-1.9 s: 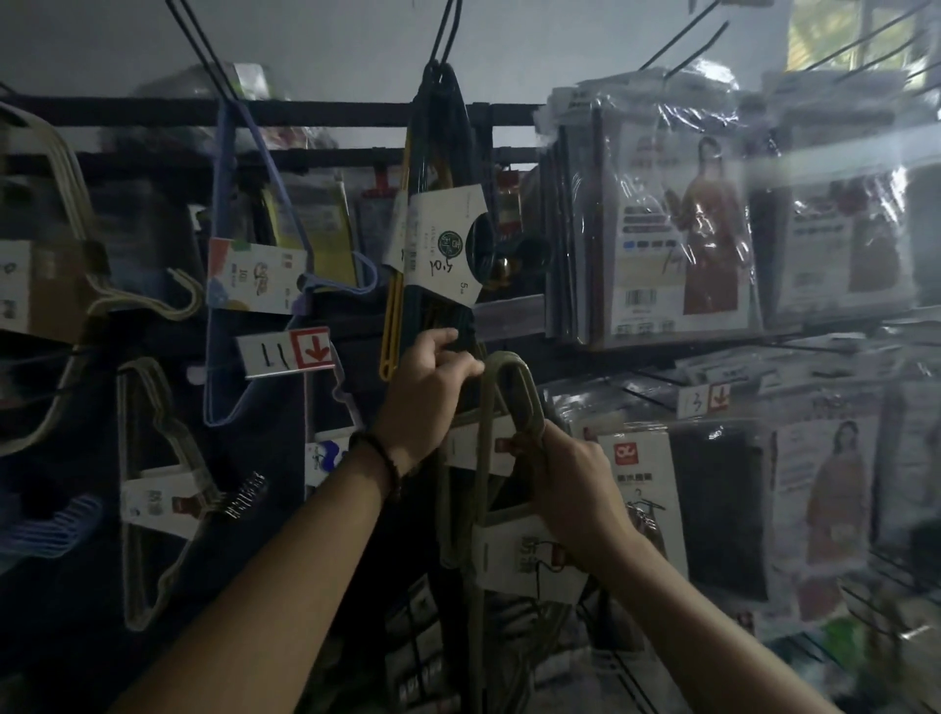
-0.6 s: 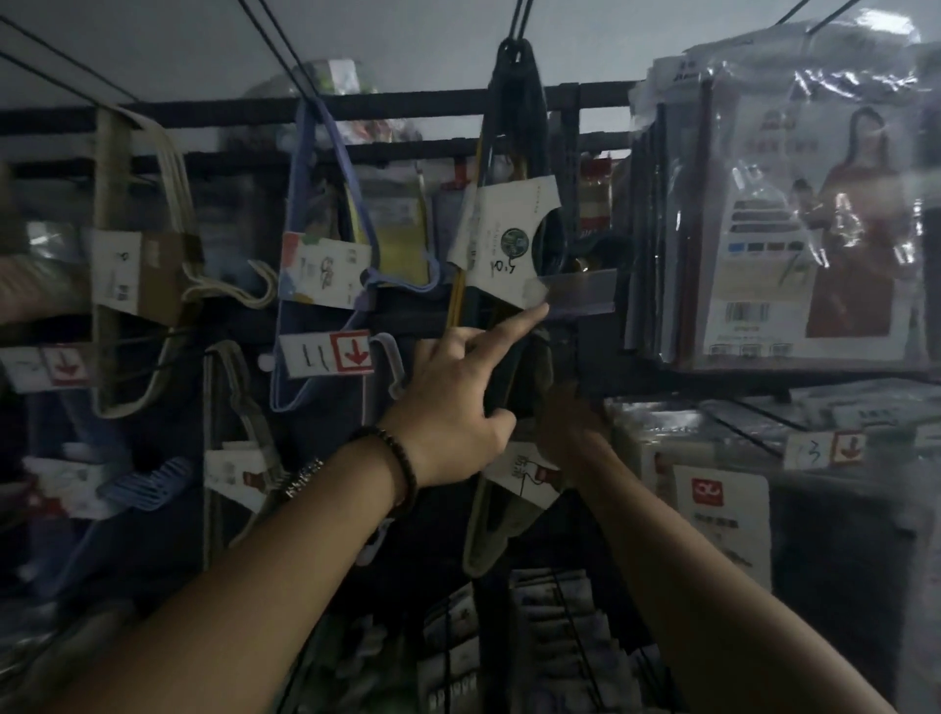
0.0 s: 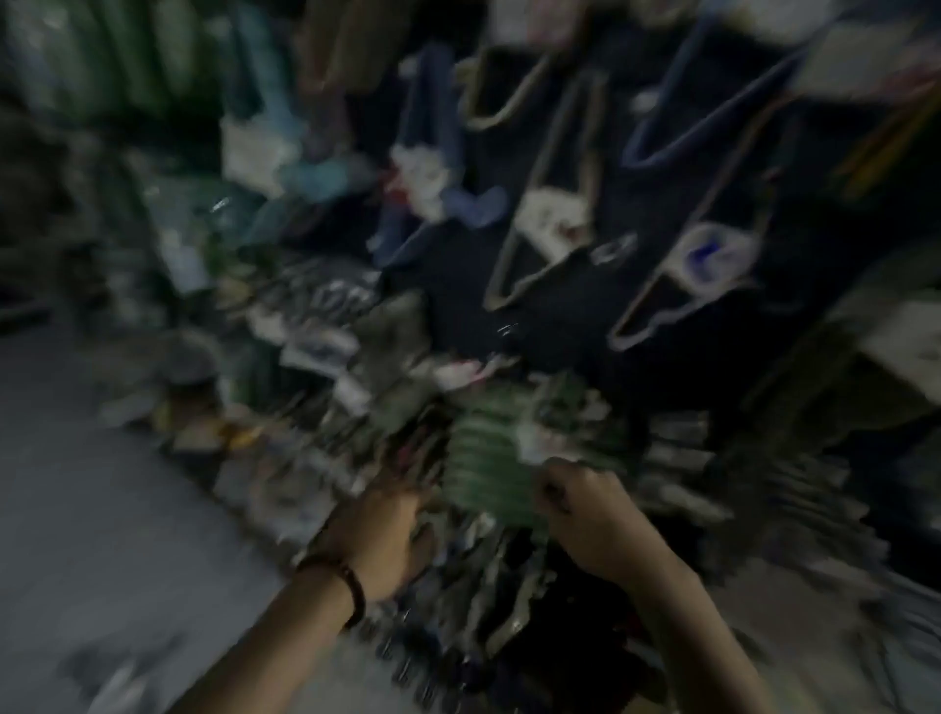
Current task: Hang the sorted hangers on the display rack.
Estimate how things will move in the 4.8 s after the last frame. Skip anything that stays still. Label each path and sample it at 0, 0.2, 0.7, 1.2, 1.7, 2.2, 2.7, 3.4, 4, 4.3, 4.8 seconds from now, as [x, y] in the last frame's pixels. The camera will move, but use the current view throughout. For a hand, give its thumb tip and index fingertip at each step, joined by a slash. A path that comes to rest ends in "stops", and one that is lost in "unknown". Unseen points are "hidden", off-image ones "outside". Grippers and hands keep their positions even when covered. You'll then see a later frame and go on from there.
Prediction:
beige hanger bundle: hidden hidden outside outside outside outside outside outside [286, 331] [378, 303] [447, 277]
beige hanger bundle: hidden hidden hidden hidden hidden hidden outside outside [241, 334] [328, 282] [365, 221]
left hand: [440, 523]/[447, 508] [229, 712]/[233, 697] outside outside outside outside outside outside [227, 204]/[254, 238] [347, 170]/[370, 213] [428, 143]/[418, 140]
right hand: [536, 494]/[543, 505] [340, 613]/[357, 613] outside outside outside outside outside outside [299, 238]/[301, 240] [404, 209]/[401, 212] [482, 158]/[472, 178]

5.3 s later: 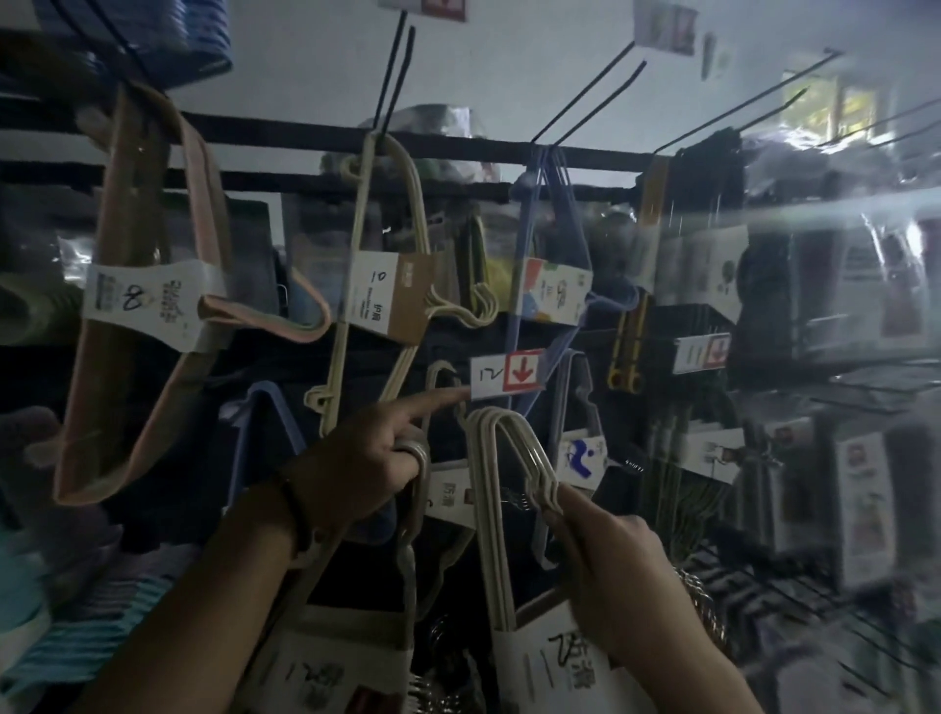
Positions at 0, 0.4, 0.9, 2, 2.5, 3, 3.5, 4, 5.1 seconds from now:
beige hanger bundle: [556, 640] [543, 595] [503, 530] [443, 502] stops
beige hanger bundle: [341, 655] [339, 623] [343, 627] [397, 655] [503, 592] [495, 545] [463, 524] [510, 522] [510, 522]
price tag marked 12: [507, 374] [506, 336] [500, 336] [503, 335] [506, 337] [506, 338] [508, 343] hidden hidden
left hand: [412, 448]/[468, 381] [415, 415]/[479, 339] [405, 406]/[480, 331] [425, 429]/[481, 334] [478, 418]/[491, 325] [465, 439]/[487, 330] [469, 449]/[477, 344] outside unknown
right hand: [550, 514]/[543, 523] [552, 491]/[543, 492] [508, 446]/[500, 437] [414, 534]/[428, 501] [513, 482]/[526, 475] [505, 451]/[502, 442] [490, 460]/[499, 442] outside unknown

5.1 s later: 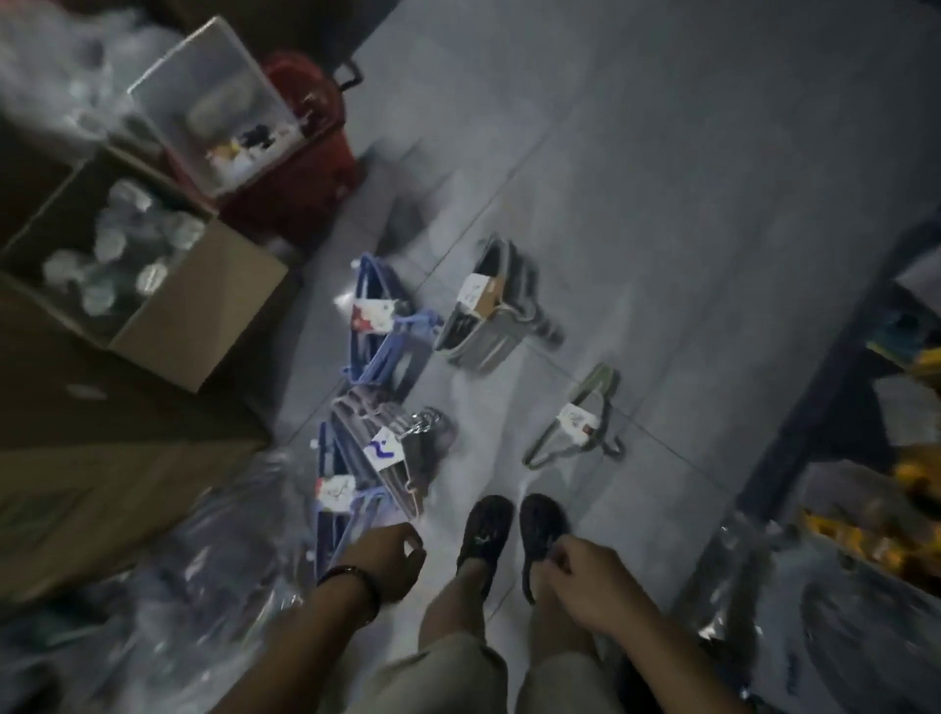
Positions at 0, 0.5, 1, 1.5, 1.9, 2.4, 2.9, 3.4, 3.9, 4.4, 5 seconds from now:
pink and blue hanger bundle: [384, 449] [384, 449] [389, 447] [400, 447] [436, 436] [671, 535] hidden hidden hidden hidden hidden
pink and blue hanger bundle: hidden hidden hidden [403, 458] [434, 451] [620, 543] hidden hidden hidden hidden hidden
left hand: [423, 544]/[423, 546] [385, 509]/[382, 511] [368, 441]/[387, 447] [385, 435]/[391, 442] [412, 402]/[400, 399] [668, 389]/[610, 360] unknown
right hand: [545, 555]/[550, 566] [451, 492]/[459, 494] [408, 466]/[410, 461] [424, 465]/[417, 460] [464, 468]/[456, 460] [696, 395]/[706, 340] unknown

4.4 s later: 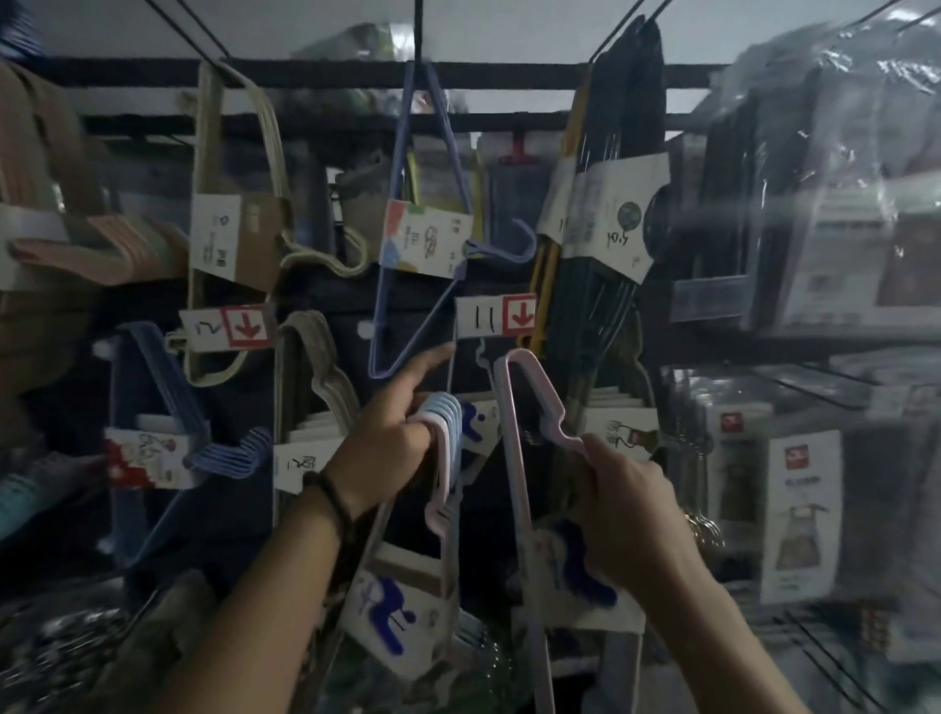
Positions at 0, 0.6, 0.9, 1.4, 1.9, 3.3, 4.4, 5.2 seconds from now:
pink and blue hanger bundle: [576, 567] [539, 518] [530, 494] [482, 443] [474, 440] hidden hidden hidden
pink and blue hanger bundle: [400, 607] [356, 570] [340, 583] [365, 587] [382, 597] [474, 464] hidden hidden
price tag marked 11: [496, 315] [496, 278] [491, 277] [499, 278] [497, 280] [497, 280] hidden hidden
left hand: [428, 423]/[458, 347] [417, 383]/[470, 281] [402, 378]/[461, 283] [410, 376]/[466, 280] [431, 383]/[466, 277] [480, 399]/[467, 271] outside unknown
right hand: [576, 452]/[580, 473] [545, 415]/[540, 409] [533, 408]/[535, 404] [501, 401]/[503, 387] [489, 380]/[495, 391] [502, 399]/[509, 379] outside unknown

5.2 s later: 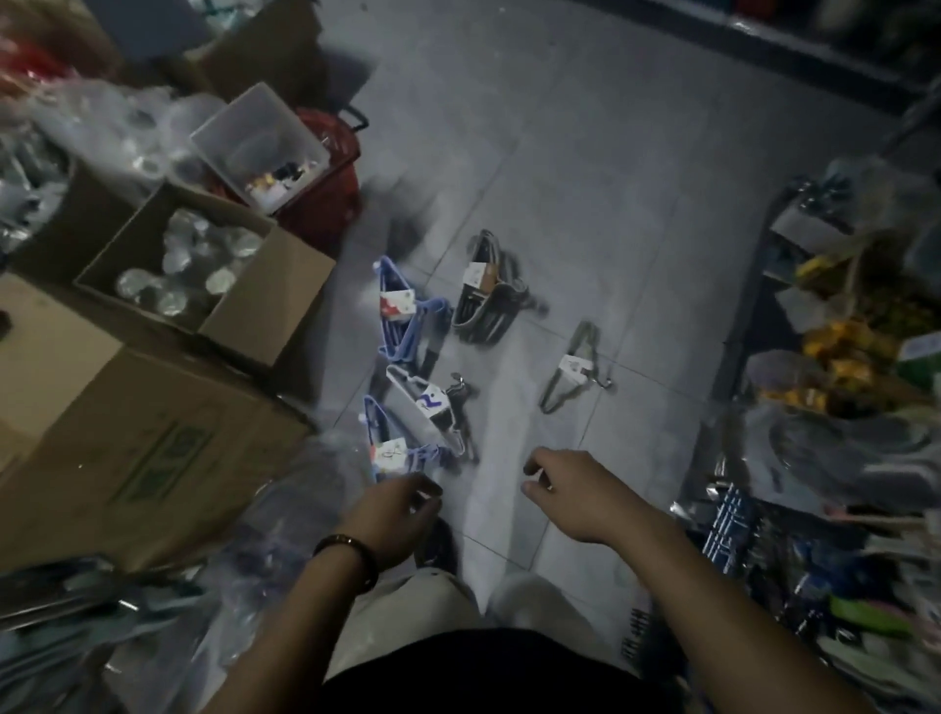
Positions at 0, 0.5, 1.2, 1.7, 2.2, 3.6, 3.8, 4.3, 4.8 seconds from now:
pink and blue hanger bundle: [429, 402] [429, 402] [430, 394] [445, 400] [469, 393] [634, 246] [796, 291] hidden hidden
pink and blue hanger bundle: hidden hidden hidden [441, 407] [456, 397] [572, 226] [739, 227] outside hidden
left hand: [435, 497]/[441, 493] [387, 388]/[391, 395] [419, 396]/[410, 396] [431, 394]/[423, 394] [447, 374]/[441, 381] [645, 111]/[614, 187] [893, 101]/[840, 164] unknown
right hand: [525, 479]/[529, 469] [476, 345]/[480, 345] [428, 373]/[433, 372] [436, 384]/[436, 382] [455, 373]/[458, 371] [680, 171]/[671, 193] [876, 212]/[874, 220] unknown

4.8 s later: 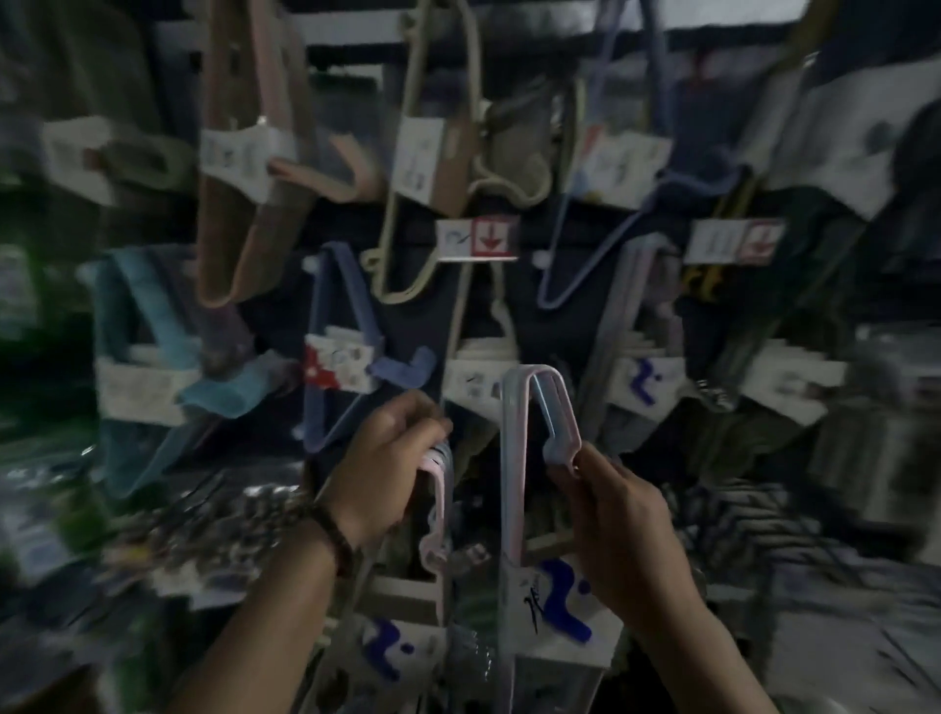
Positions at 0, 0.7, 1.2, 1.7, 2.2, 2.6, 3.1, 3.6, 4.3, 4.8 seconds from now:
pink and blue hanger bundle: [556, 601] [784, 493] [769, 416] [690, 391] [780, 354] [780, 354] [780, 354] [780, 354] hidden hidden
pink and blue hanger bundle: [390, 640] [527, 449] [538, 431] [574, 456] [601, 478] [665, 494] [693, 439] [654, 412] hidden hidden
price tag marked 11: [735, 241] [735, 241] [746, 198] [747, 202] [736, 205] [744, 200] [750, 201] [741, 208] hidden hidden
left hand: [438, 428]/[444, 445] [673, 305]/[690, 254] [660, 267]/[710, 194] [674, 268]/[715, 198] [668, 283]/[704, 208] [712, 233]/[727, 188] [693, 242]/[736, 178] [670, 292]/[724, 196] outside unknown
right hand: [561, 474]/[553, 471] [749, 383]/[741, 405] [726, 332]/[725, 332] [689, 343]/[685, 325] [709, 353]/[685, 366] [678, 399]/[685, 375] [723, 364]/[733, 342] [690, 367]/[691, 339] outside unknown

